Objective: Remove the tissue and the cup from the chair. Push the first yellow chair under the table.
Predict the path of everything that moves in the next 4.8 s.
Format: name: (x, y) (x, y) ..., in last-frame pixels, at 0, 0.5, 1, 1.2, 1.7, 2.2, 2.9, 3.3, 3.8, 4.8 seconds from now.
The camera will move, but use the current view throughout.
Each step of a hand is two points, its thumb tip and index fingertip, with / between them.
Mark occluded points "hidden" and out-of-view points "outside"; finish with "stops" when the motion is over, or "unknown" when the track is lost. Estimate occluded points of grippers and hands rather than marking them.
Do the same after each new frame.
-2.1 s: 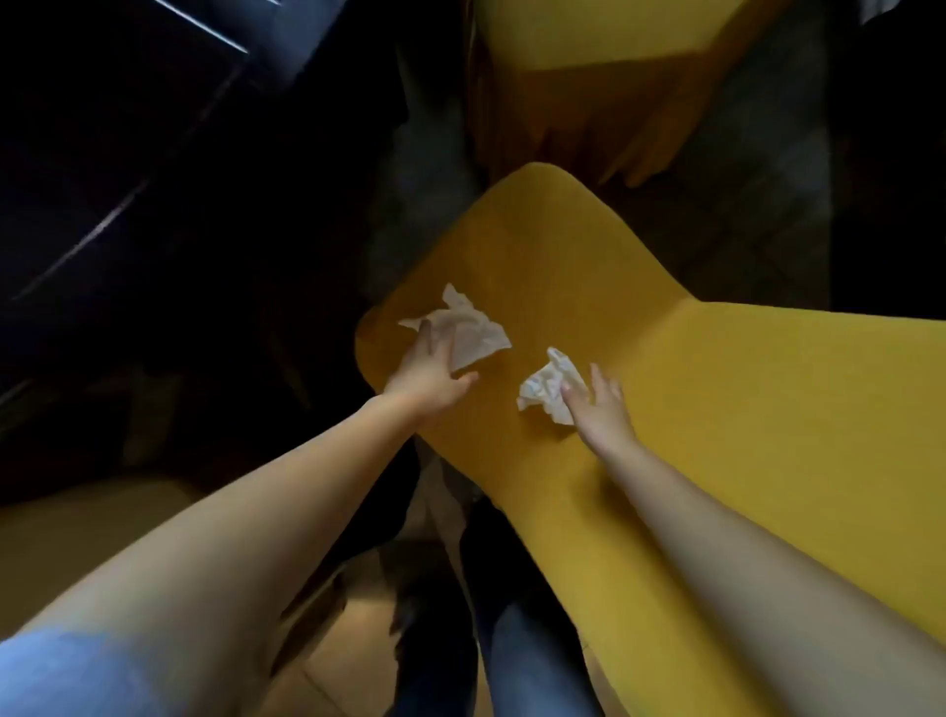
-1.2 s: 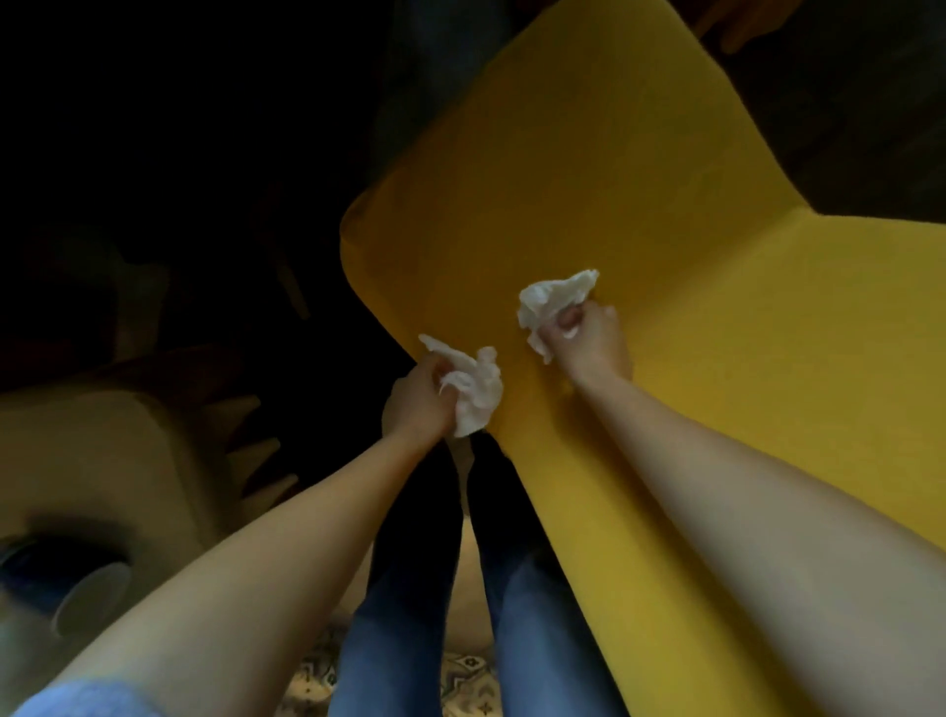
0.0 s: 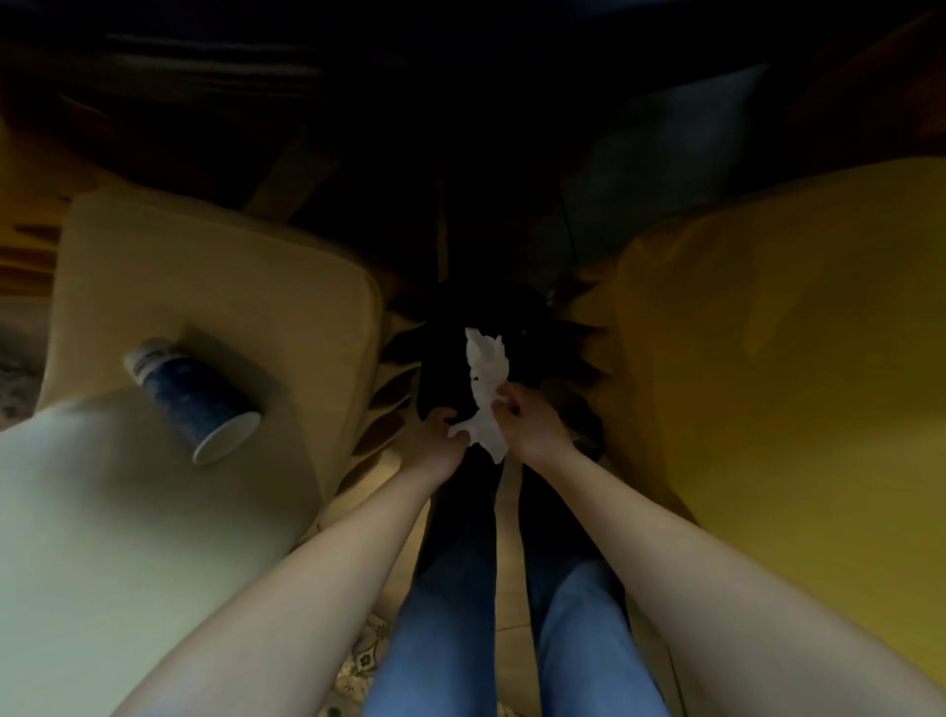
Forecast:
blue paper cup: (194, 399) (194, 399) (198, 398) (208, 398) (276, 433) (437, 422) hidden hidden hidden hidden
left hand: (460, 427)/(458, 416) (318, 414)/(314, 384) (136, 369)/(89, 343) (148, 379)/(107, 354) (203, 445)/(196, 444) (422, 505)/(431, 495) (463, 468)/(422, 426) (491, 483)/(436, 398) outside/(371, 659) unknown
right hand: (496, 399)/(492, 392) (376, 421)/(380, 411) (204, 441)/(211, 447) (204, 445)/(213, 450) (286, 433)/(292, 444) (454, 385)/(451, 366) (494, 426)/(498, 374) (539, 466)/(538, 374) outside/(722, 662) unknown

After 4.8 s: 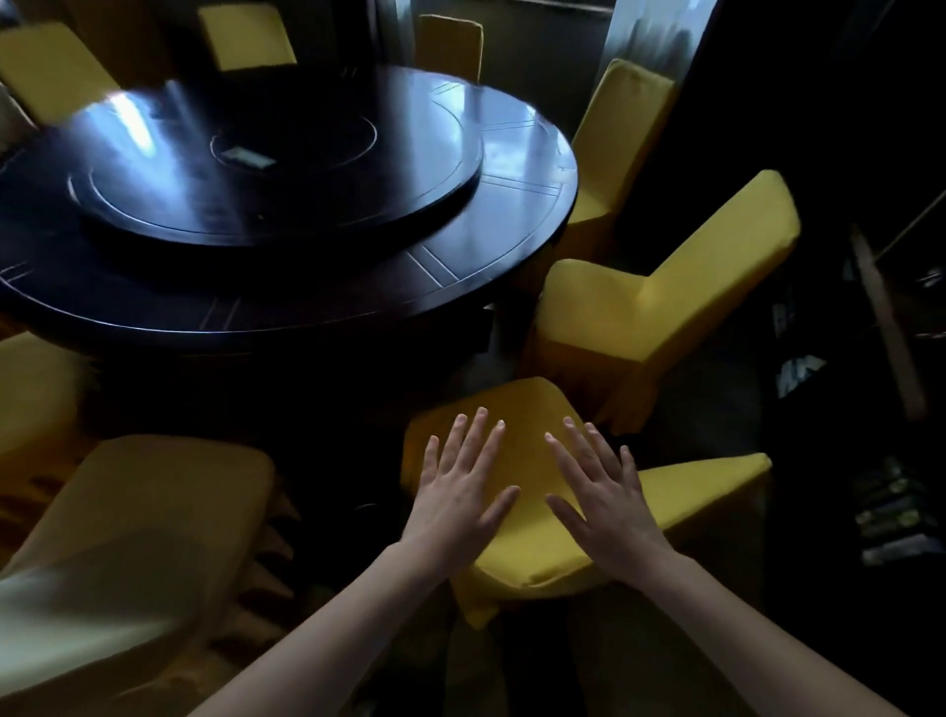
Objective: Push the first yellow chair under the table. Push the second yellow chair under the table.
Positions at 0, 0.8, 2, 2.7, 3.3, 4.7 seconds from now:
yellow covered chair: (535, 503) (550, 501) (492, 429) (473, 392) (473, 374) (596, 286)
left hand: (522, 484)/(500, 414) (650, 557)/(609, 525) (535, 396)/(497, 405) (484, 332)/(457, 345) (470, 315)/(447, 324) (735, 262)/(734, 228)
right hand: (546, 492)/(548, 434) (732, 511)/(695, 476) (584, 380)/(585, 366) (532, 320)/(533, 311) (519, 297)/(522, 290) (752, 276)/(764, 251)

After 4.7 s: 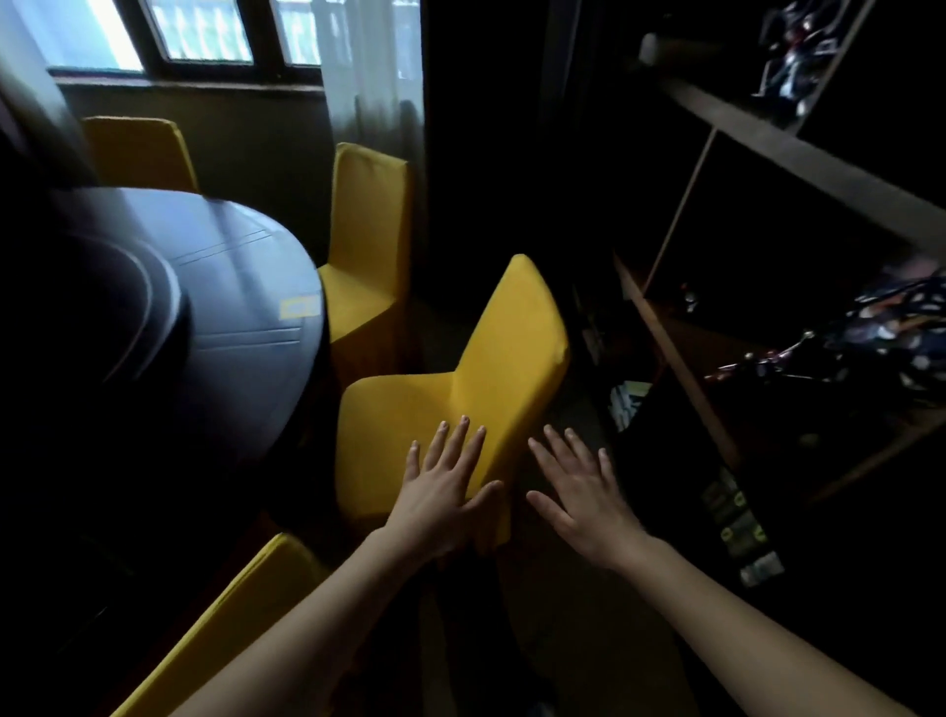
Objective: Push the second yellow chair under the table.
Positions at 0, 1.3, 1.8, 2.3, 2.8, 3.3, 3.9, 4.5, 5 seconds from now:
yellow covered chair: (451, 414) (451, 414) (451, 414) (451, 414) (470, 418) (457, 411) (402, 400) (381, 400) (381, 404)
left hand: (499, 479)/(485, 418) (582, 275)/(561, 254) (527, 266)/(501, 257) (522, 281)/(486, 278) (573, 316)/(537, 327) (549, 307)/(523, 322) (464, 289)/(438, 321) (421, 295)/(403, 323) (423, 305)/(402, 325)
right hand: (528, 486)/(533, 433) (606, 288)/(604, 265) (542, 277)/(529, 252) (536, 278)/(500, 276) (560, 281)/(525, 293) (543, 274)/(515, 289) (462, 280)/(443, 280) (426, 281)/(406, 281) (427, 284)/(408, 277)

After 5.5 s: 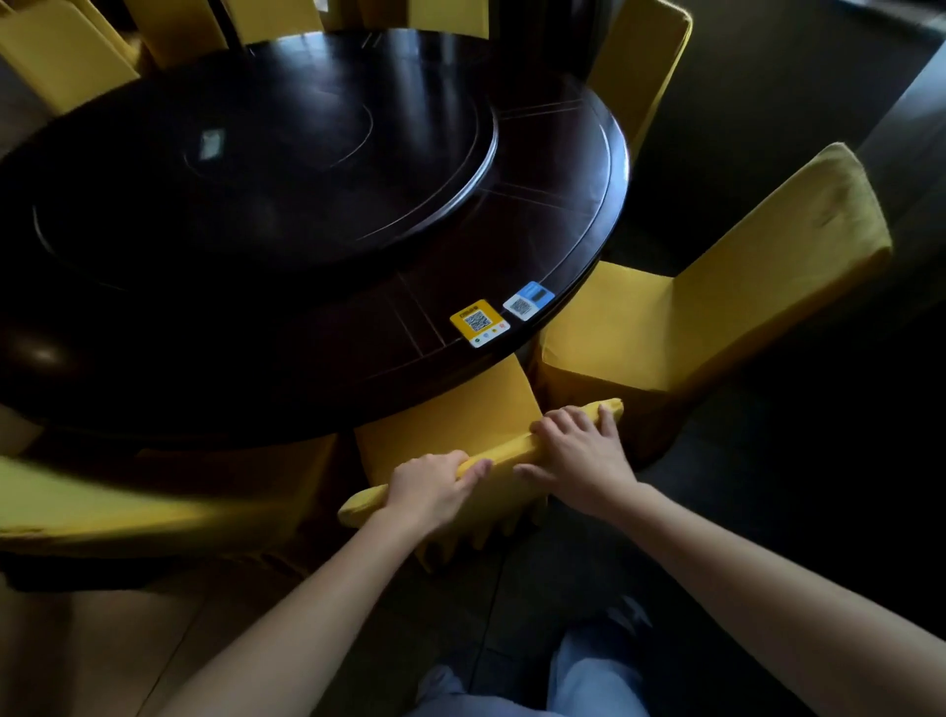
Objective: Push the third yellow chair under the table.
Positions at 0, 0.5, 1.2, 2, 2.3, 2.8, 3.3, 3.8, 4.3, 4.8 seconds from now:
yellow covered chair: (473, 458) (611, 351) stops
yellow covered chair: (673, 328) (673, 328) (673, 328) (673, 328) (673, 328) (673, 328) (694, 315) (698, 306) (685, 292) (692, 294)
left hand: (488, 455)/(467, 462) (695, 390)/(673, 362) (933, 365)/(913, 328) (914, 183)/(890, 163) (881, 156)/(846, 143) (848, 164)/(802, 157) (931, 190)/(843, 233) (897, 192)/(823, 231) (868, 179)/(803, 219) (873, 187)/(798, 230)
right hand: (513, 460)/(528, 419) (731, 400)/(732, 364) (944, 378)/outside (933, 202)/(938, 184) (891, 169)/(887, 150) (862, 177)/(825, 165) (878, 185)/(839, 182) (875, 192)/(841, 185) (845, 182)/(794, 186) (847, 189)/(816, 188)

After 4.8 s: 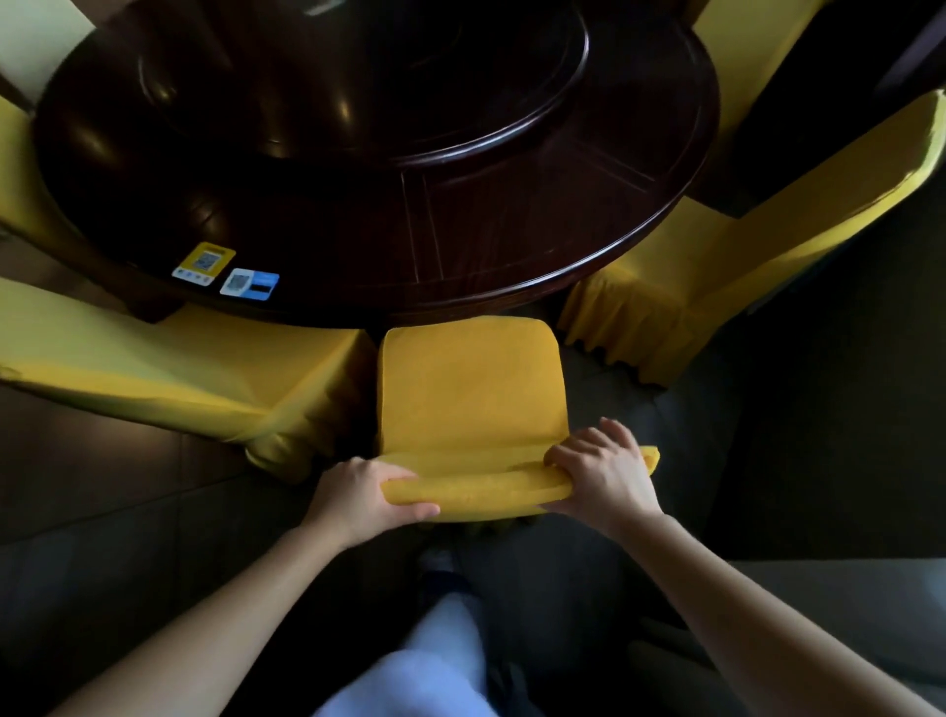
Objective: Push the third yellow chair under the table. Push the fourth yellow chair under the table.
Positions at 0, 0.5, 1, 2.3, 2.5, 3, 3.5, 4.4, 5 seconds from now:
yellow covered chair: (476, 455) (481, 429) (474, 401) (548, 319) stops
yellow covered chair: (709, 266) (709, 266) (709, 266) (709, 266) (709, 266) (709, 266) (709, 266) (731, 257) (731, 270)
left hand: (435, 510)/(420, 473) (452, 438)/(434, 421) (453, 375)/(432, 372) (626, 303)/(619, 277) (721, 272)/(712, 243) (849, 263)/(837, 227) (916, 202)/(901, 173) outside/(891, 164) (942, 167)/(896, 170)
right hand: (535, 509)/(553, 476) (545, 435)/(562, 413) (529, 379)/(542, 352) (664, 313)/(667, 278) (759, 285)/(763, 254) (893, 279)/(914, 250) outside (944, 141)/(918, 117) (945, 151)/(914, 140)

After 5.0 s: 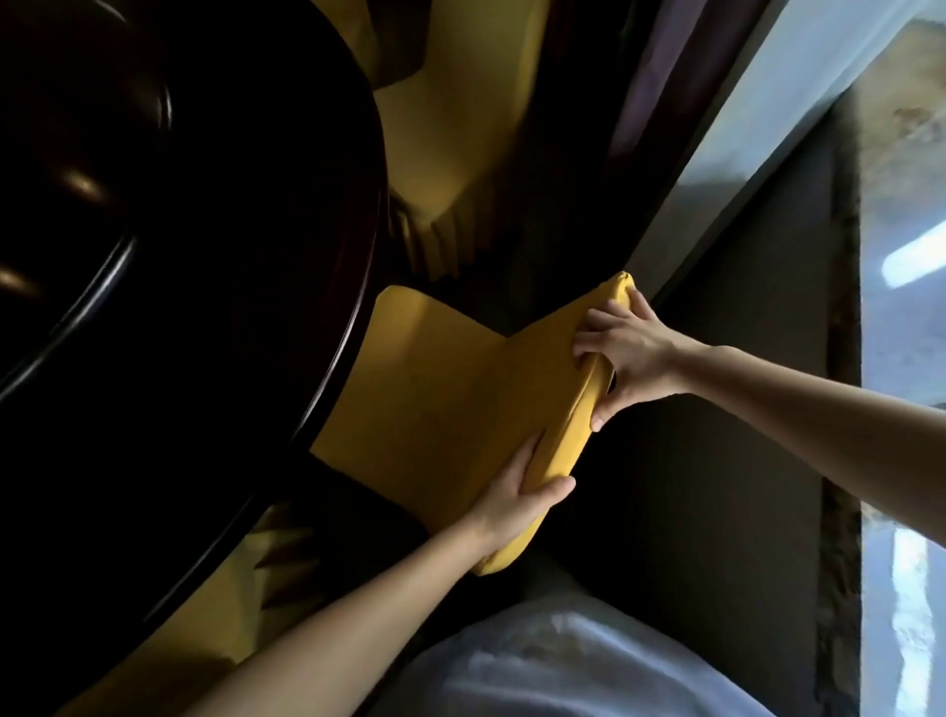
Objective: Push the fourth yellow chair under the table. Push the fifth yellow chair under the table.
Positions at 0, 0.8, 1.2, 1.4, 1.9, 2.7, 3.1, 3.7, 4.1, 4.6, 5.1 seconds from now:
yellow covered chair: (480, 421) (459, 427) (427, 402) (420, 384) (421, 394) (383, 416) (383, 416) (383, 416) hidden hidden hidden
left hand: (572, 472)/(544, 428) (479, 539)/(461, 479) (437, 471)/(423, 426) (423, 430)/(410, 395) (419, 425)/(414, 399) (450, 309)/(429, 280) (538, 160)/(514, 120) (543, 65)/(513, 46) outside outside outside
right hand: (586, 426)/(571, 362) (511, 473)/(502, 413) (465, 405)/(449, 351) (449, 370)/(442, 315) (450, 375)/(436, 319) (476, 254)/(462, 223) (558, 163)/(556, 124) (555, 19)/outside outside outside outside

